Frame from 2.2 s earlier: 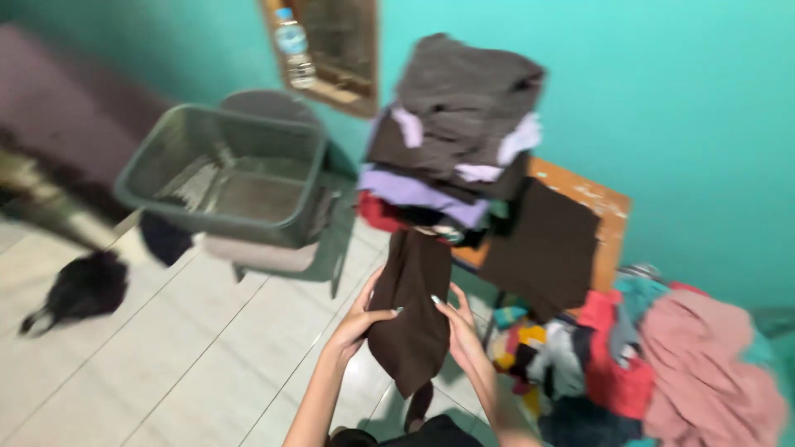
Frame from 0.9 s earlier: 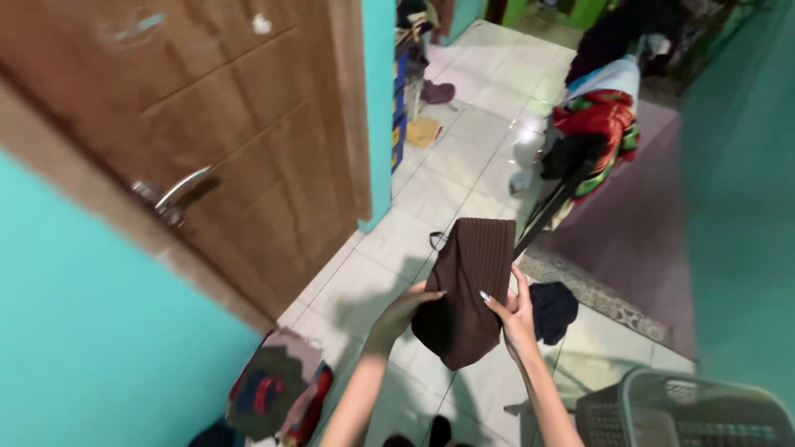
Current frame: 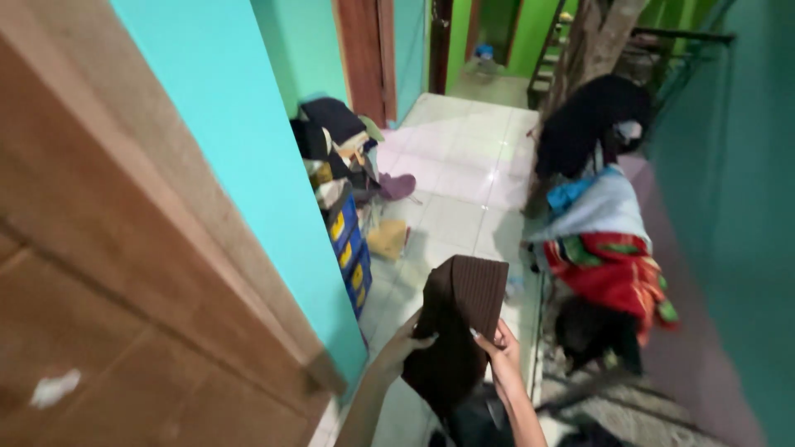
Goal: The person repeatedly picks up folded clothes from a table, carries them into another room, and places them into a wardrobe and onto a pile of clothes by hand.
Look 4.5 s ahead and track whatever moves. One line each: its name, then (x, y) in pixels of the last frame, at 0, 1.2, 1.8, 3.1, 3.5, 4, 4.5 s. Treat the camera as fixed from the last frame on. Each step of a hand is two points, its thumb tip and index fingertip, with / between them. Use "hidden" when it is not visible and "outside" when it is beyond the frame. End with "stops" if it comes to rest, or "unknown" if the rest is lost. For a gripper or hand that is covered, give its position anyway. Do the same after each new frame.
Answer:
small dark brown ribbed garment: (456, 330) (384, 125) (330, 108) hidden hidden hidden hidden
left hand: (434, 345)/(432, 306) (375, 139)/(369, 133) (324, 115)/(308, 113) (463, 224)/(467, 239) (473, 291)/(490, 310) outside outside
right hand: (477, 339)/(485, 311) (394, 115)/(394, 110) (335, 101)/(331, 95) (400, 202)/(391, 202) (397, 277)/(392, 284) outside outside

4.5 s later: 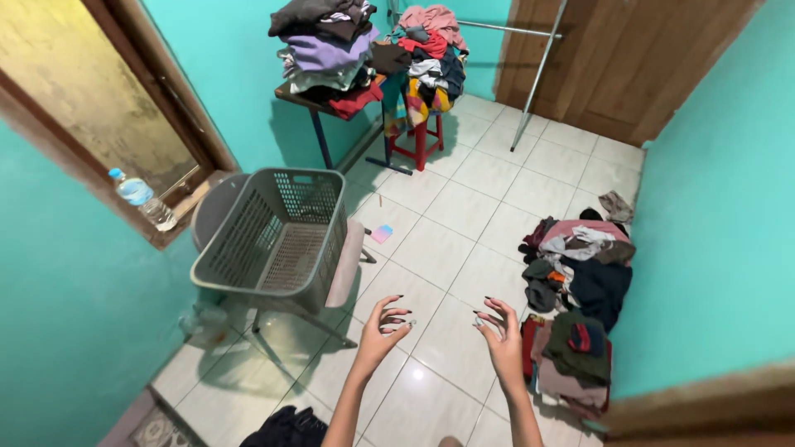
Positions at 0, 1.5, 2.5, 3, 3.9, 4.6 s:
dark brown rectangular folded garment: (390, 57) (390, 57) (372, 68) (409, 67) (465, 160) (474, 287)
left hand: (409, 327)/(398, 298) (405, 76)/(403, 71) (369, 74)/(365, 87) (403, 76)/(388, 84) (483, 171)/(477, 185) (508, 298)/(503, 305)
right hand: (482, 326)/(493, 301) (439, 71)/(436, 65) (378, 57)/(383, 56) (412, 58)/(408, 59) (446, 149)/(440, 151) (444, 277)/(437, 284)

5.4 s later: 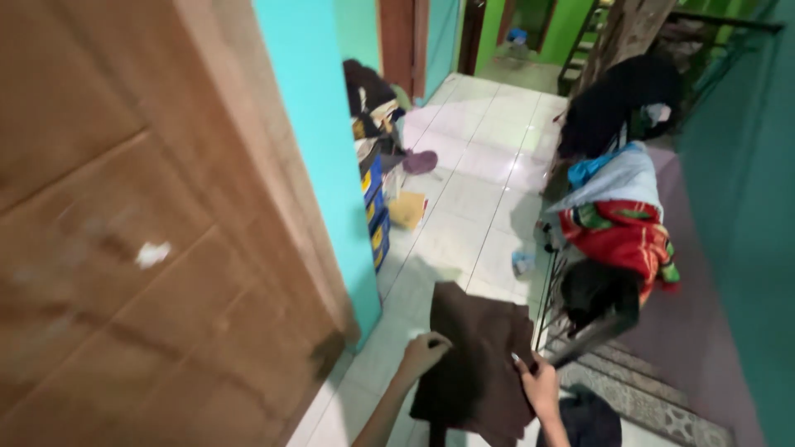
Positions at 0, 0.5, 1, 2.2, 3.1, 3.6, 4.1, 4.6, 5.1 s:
dark brown rectangular folded garment: (477, 363) (467, 234) (456, 150) (360, 62) (375, 43) hidden hidden hidden hidden
left hand: (446, 348)/(448, 345) (444, 232)/(441, 236) (437, 151)/(437, 153) (357, 81)/(345, 71) (398, 84)/(375, 81) (471, 190)/(465, 206) (532, 285)/(546, 321) (538, 436)/outside outside
right hand: (517, 359)/(523, 350) (495, 237)/(505, 232) (476, 161)/(480, 156) (378, 64)/(378, 57) (402, 93)/(385, 80) (427, 172)/(417, 176) (428, 291)/(431, 303) outside outside

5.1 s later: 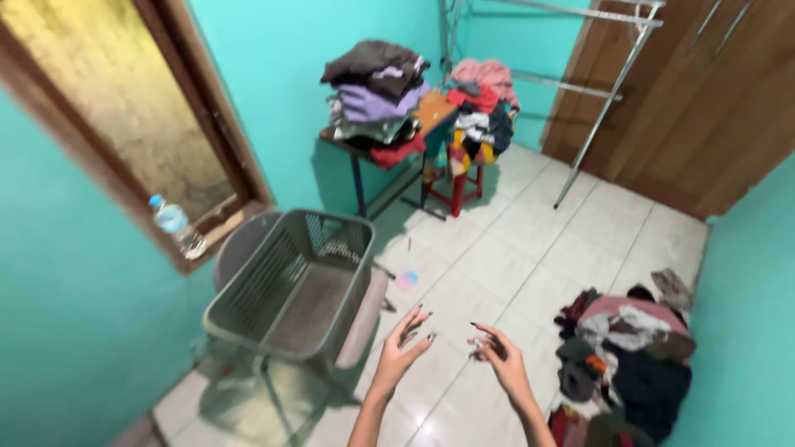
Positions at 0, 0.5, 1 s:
left hand: (428, 343)/(417, 310) (439, 208)/(433, 198) (396, 132)/(395, 127)
right hand: (482, 344)/(478, 327) (504, 229)/(506, 218) (464, 132)/(459, 127)

